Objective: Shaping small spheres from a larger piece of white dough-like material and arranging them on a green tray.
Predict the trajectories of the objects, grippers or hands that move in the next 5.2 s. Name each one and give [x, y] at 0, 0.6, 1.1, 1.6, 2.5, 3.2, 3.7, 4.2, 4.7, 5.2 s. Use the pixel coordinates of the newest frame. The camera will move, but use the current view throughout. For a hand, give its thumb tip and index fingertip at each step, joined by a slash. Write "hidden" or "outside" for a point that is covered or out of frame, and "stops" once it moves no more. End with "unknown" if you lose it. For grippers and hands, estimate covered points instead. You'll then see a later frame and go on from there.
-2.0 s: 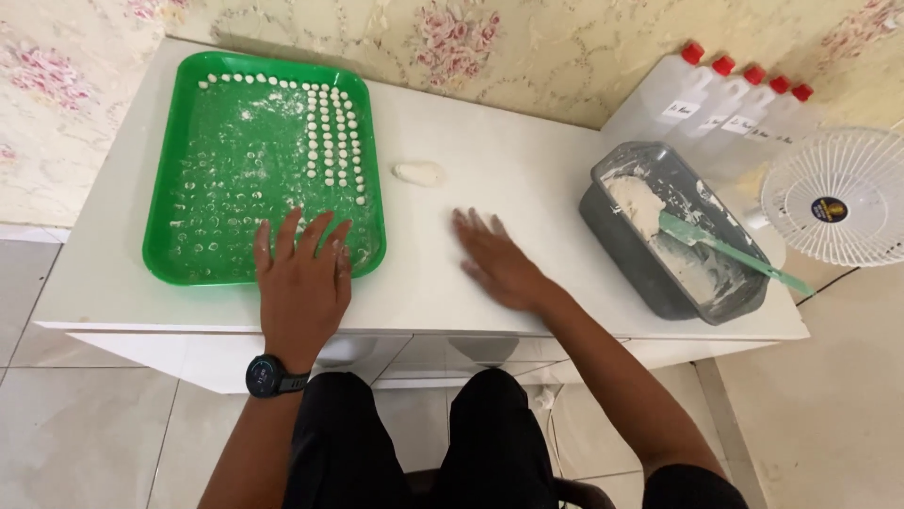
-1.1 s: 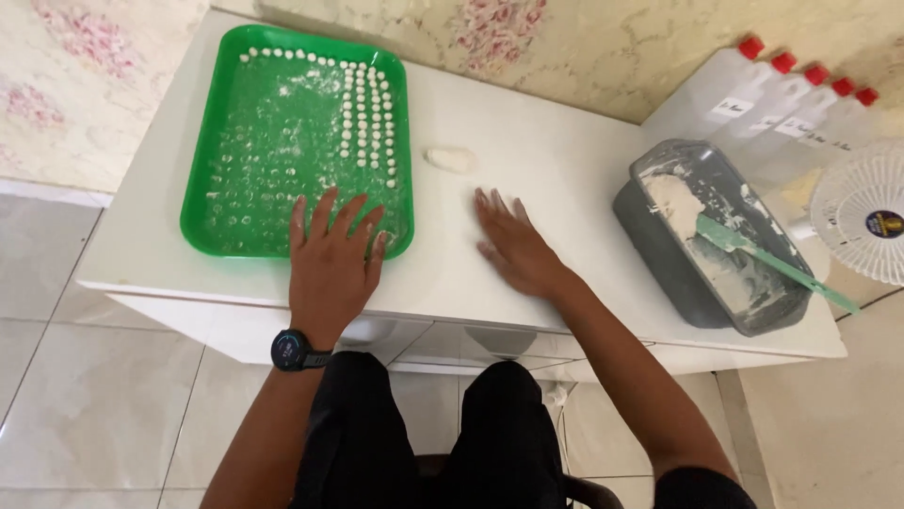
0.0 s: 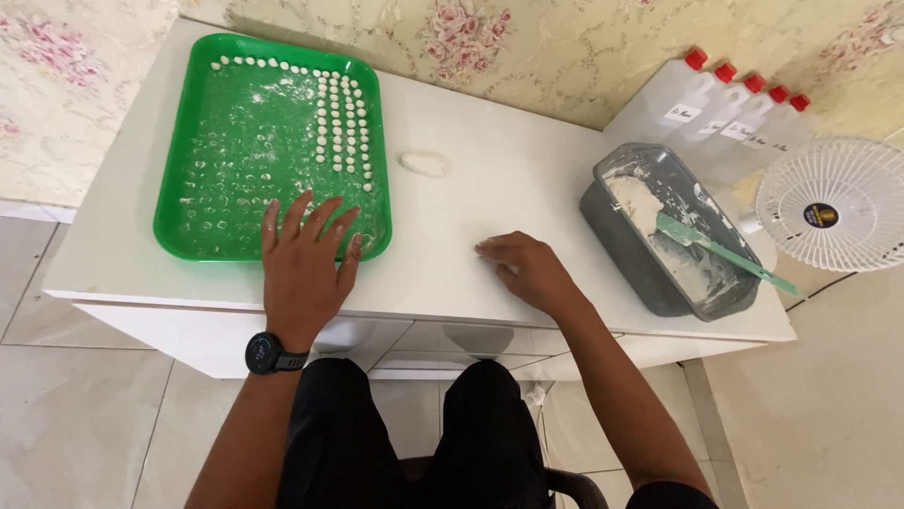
small white dough ball: [475, 253] [491, 260] [530, 257] [573, 254] [563, 247] [557, 250] [546, 252] [534, 254] [521, 257] [521, 257]
left hand: [357, 235]/[356, 213] [359, 237]/[361, 216] [497, 263]/[505, 250] [506, 246]/[515, 240] [511, 247]/[515, 244] [513, 250]/[513, 244] [514, 254]/[512, 246] [508, 255]/[513, 248] [378, 244]/[362, 200] [370, 237]/[354, 192]
right hand: [497, 267]/[480, 255] [490, 261]/[487, 235] [515, 245]/[515, 232] [526, 247]/[527, 217] [519, 248]/[522, 223] [513, 244]/[507, 236] [509, 248]/[501, 243] [510, 251]/[505, 242] [530, 233]/[510, 213] [477, 244]/[467, 204]

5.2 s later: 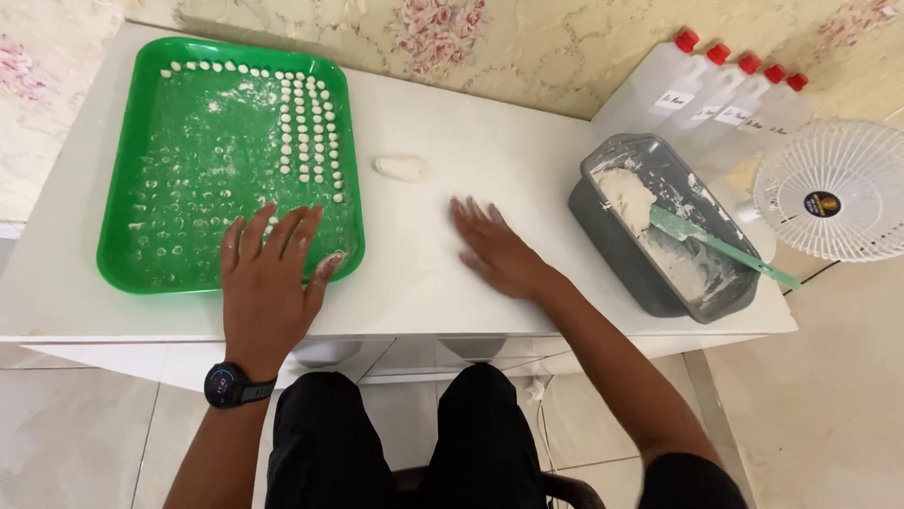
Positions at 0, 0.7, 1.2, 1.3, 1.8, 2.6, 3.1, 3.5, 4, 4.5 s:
small white dough ball: [495, 285] [495, 285] [495, 285] [495, 285] [495, 285] [477, 268] [516, 223] [533, 171] [543, 185] [547, 189]
left hand: [340, 257]/[319, 210] [330, 250]/[316, 210] [324, 248]/[313, 211] [321, 247]/[310, 209] [325, 248]/[312, 214] [338, 255]/[332, 230] [482, 212]/[482, 208] [484, 178]/[486, 177] [487, 184]/[492, 182] [489, 188]/[494, 181]
right hand: [459, 255]/[447, 211] [450, 280]/[439, 234] [450, 250]/[441, 207] [427, 253]/[418, 209] [476, 199]/[448, 178] [466, 245]/[463, 235] [487, 208]/[478, 206] [494, 177]/[480, 172] [485, 182]/[475, 179] [487, 182]/[476, 178]

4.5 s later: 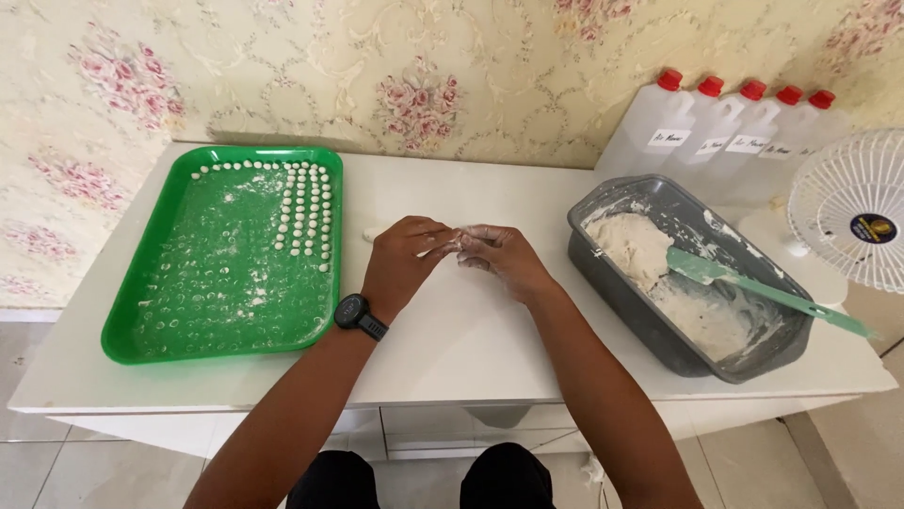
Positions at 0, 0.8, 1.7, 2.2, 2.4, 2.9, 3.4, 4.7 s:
small white dough ball: [458, 238] [460, 231] [453, 229] hidden hidden hidden [404, 255] [411, 273]
left hand: [452, 244]/[456, 236] [450, 238]/[458, 233] [422, 215]/[431, 192] [366, 201]/[428, 184] [370, 201]/[435, 190] [354, 204]/[428, 187] [362, 205]/[432, 192] [367, 209]/[439, 198]
right hand: [461, 239]/[453, 236] [466, 233]/[464, 225] [458, 240]/[454, 227] [411, 302]/[395, 256] [411, 308]/[396, 265] [422, 298]/[397, 266] [430, 263]/[421, 240] [415, 275]/[413, 257]

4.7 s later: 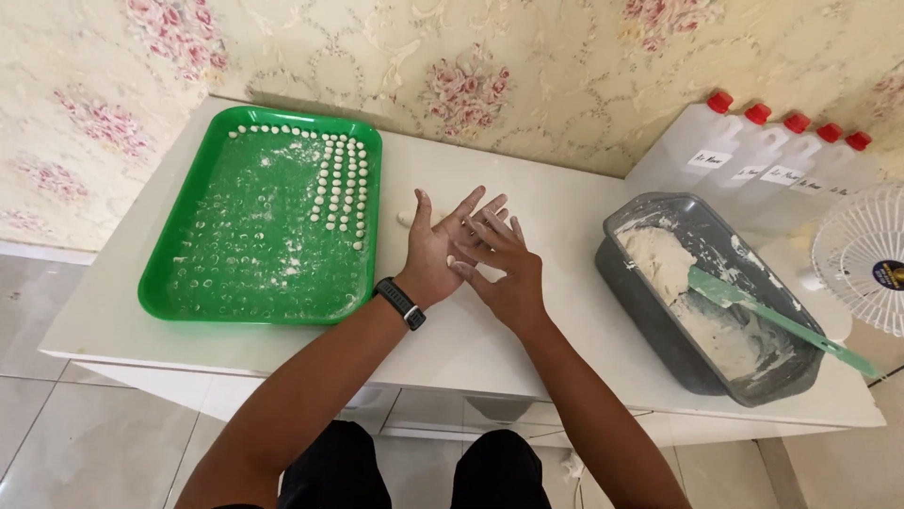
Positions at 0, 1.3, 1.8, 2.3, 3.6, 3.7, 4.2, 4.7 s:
left hand: [412, 191]/[482, 188] [421, 188]/[502, 201] [387, 187]/[472, 171] [381, 188]/[465, 168] [386, 186]/[460, 169] [384, 186]/[463, 170] [383, 184]/[462, 170] [377, 184]/[455, 163]
right hand: [454, 263]/[455, 246] [454, 271]/[448, 266] [458, 273]/[457, 265] [441, 283]/[433, 272] [427, 290]/[425, 247] [432, 296]/[421, 257] [432, 292]/[421, 249] [440, 285]/[431, 243]

